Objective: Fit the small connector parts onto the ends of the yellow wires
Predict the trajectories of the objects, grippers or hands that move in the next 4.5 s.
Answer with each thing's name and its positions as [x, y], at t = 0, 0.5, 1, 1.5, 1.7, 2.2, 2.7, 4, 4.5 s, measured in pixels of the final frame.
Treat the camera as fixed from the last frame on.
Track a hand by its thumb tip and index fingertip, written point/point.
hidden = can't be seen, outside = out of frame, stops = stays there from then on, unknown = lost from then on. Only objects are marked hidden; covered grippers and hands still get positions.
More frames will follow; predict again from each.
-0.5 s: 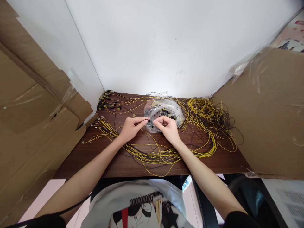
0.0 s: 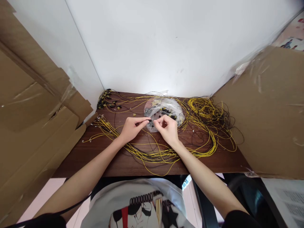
left hand: [148, 122]/[150, 119] [149, 124]/[151, 120] [148, 123]/[151, 120] [149, 123]/[151, 121] [148, 121]/[150, 119] [149, 122]/[150, 119] [150, 123]/[149, 122] [152, 129]/[149, 131] [152, 127]/[151, 130]

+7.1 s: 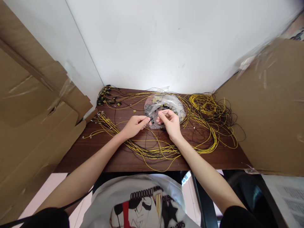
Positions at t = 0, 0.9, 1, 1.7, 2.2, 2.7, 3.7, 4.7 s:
right hand: [159, 112]/[159, 114] [157, 114]/[156, 115] [155, 117]/[154, 116] [154, 117]/[153, 117] [153, 119]/[152, 118] [154, 116]/[154, 116] [155, 116]/[155, 117] [152, 120]/[154, 119]

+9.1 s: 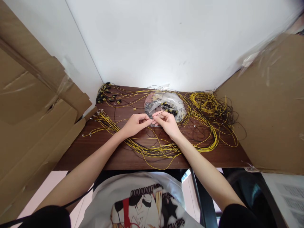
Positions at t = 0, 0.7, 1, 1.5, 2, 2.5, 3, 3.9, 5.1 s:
small black connector: [152, 118] [151, 118] [151, 118] [151, 118] [152, 118] [152, 118] [152, 118] [149, 116] [138, 114]
left hand: [153, 121]/[150, 125] [153, 122]/[150, 125] [153, 122]/[150, 126] [153, 122]/[150, 126] [153, 122]/[150, 126] [153, 122]/[150, 126] [152, 122]/[150, 126] [150, 117]/[150, 122] [133, 109]/[139, 107]

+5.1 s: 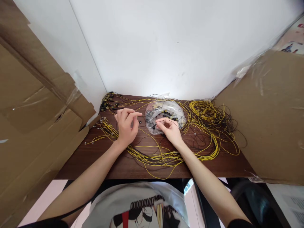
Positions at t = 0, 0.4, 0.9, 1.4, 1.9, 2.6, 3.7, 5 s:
left hand: [135, 117]/[141, 115] [132, 117]/[139, 115] [153, 131]/[154, 120] [151, 128]/[152, 126] [150, 127]/[151, 126] [151, 129]/[151, 124] [151, 128]/[151, 125] [150, 128]/[153, 126]

